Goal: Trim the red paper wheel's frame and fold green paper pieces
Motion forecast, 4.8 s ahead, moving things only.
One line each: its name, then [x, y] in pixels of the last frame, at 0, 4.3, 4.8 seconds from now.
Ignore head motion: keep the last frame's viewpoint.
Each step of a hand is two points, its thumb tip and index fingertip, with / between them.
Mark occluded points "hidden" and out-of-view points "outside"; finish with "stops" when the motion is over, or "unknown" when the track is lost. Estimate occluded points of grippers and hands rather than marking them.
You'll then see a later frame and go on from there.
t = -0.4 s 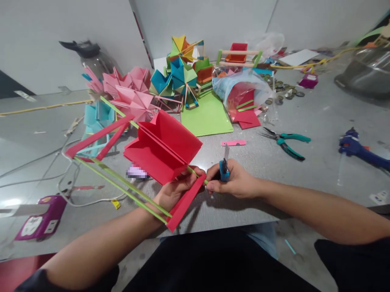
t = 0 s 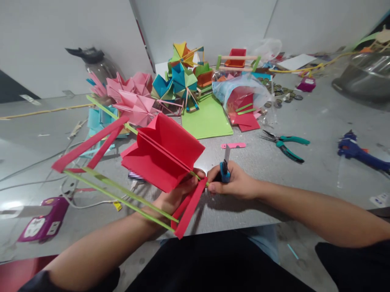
red paper wheel with red and green frame: [152, 161] [124, 187] [122, 181]
right hand: [204, 194]/[209, 191] [210, 183]/[215, 186] [204, 176]/[210, 181]

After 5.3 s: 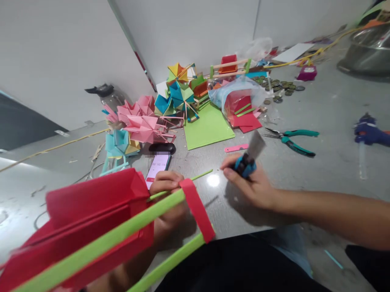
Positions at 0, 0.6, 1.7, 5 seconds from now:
red paper wheel with red and green frame: [101, 231] [119, 266] [127, 262] [125, 251]
blue utility knife: [247, 161] [206, 200] [207, 204] hidden
left hand: [176, 187]/[175, 191] [189, 208]/[183, 211] [193, 216]/[187, 214] [196, 202]/[190, 203]
right hand: [220, 171]/[224, 172] [187, 222]/[201, 215] [190, 223]/[200, 220] unknown

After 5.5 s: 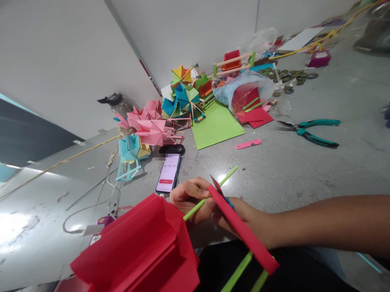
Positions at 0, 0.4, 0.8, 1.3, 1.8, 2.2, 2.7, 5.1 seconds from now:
red paper wheel with red and green frame: [152, 245] [143, 245] [128, 223] [157, 190] [151, 181] [143, 184] [147, 177] [220, 170]
blue utility knife: [225, 199] [224, 197] [260, 162] [240, 164] [243, 169] [239, 167] [260, 137] [283, 140]
short green paper stick offcut: hidden hidden hidden hidden hidden [218, 179] [231, 139] hidden
left hand: [221, 201]/[208, 204] [214, 198]/[206, 200] [200, 184]/[193, 188] [210, 189]/[205, 193] [203, 180]/[199, 183] [205, 177]/[198, 184] [202, 179]/[198, 185] [216, 194]/[214, 197]
right hand: [212, 231]/[227, 228] [208, 226]/[221, 225] [229, 180]/[232, 177] [219, 175]/[220, 177] [216, 185]/[223, 188] [220, 181]/[232, 188] [233, 137]/[240, 144] [250, 153]/[240, 148]

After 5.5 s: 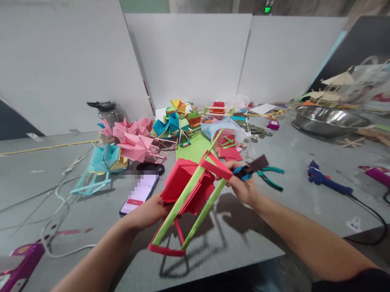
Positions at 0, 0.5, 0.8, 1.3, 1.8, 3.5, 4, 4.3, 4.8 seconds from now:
red paper wheel with red and green frame: [189, 193] [197, 203] [204, 225] [183, 256] [176, 264] [177, 233] [177, 227] [168, 213] [166, 235]
blue utility knife: [246, 170] [252, 153] [241, 156] [221, 179] [218, 181] [208, 193] [214, 180] [217, 176] [210, 188]
left hand: [184, 216]/[188, 207] [181, 220]/[172, 226] [174, 188]/[176, 187] [199, 211]/[199, 215] [197, 219]/[199, 227] [190, 194]/[189, 206] [184, 186]/[187, 194] [176, 181]/[184, 191] [184, 190]/[193, 196]
right hand: [223, 171]/[221, 176] [229, 154]/[234, 161] [217, 163]/[225, 168] [201, 179]/[211, 185] [202, 184]/[206, 191] [206, 200]/[204, 193] [211, 186]/[213, 183] [213, 180]/[214, 179] [208, 194]/[204, 189]

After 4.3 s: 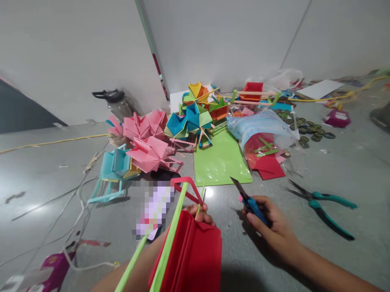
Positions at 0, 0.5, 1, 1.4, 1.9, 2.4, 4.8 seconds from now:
red paper wheel with red and green frame: [188, 253] outside outside outside outside outside outside
blue utility knife: [252, 206] [242, 225] [241, 255] [238, 256] [235, 264] [235, 269] [281, 203]
left hand: [197, 207]/[206, 218] [209, 232]/[219, 236] [209, 272]/[222, 270] [207, 276]/[217, 277] [210, 288]/[206, 286] [210, 288]/[204, 286] [216, 254]/[213, 243]
right hand: [247, 214]/[246, 206] [239, 232]/[232, 218] [244, 270]/[227, 241] [246, 271]/[226, 244] [245, 280]/[224, 252] [247, 282]/[225, 255] unknown

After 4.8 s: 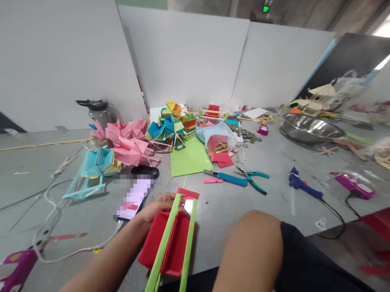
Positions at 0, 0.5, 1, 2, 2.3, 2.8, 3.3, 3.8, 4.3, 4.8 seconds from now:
red paper wheel with red and green frame: [169, 242] [167, 243] [166, 244] [174, 247] stops
left hand: [183, 206]/[183, 206] [181, 203]/[178, 210] [181, 203]/[178, 210] [188, 204]/[183, 203] [187, 204]/[183, 205] [187, 203]/[187, 206] [189, 205]/[187, 207] [191, 209]/[187, 207] [188, 209]/[187, 208] [189, 204]/[189, 206]

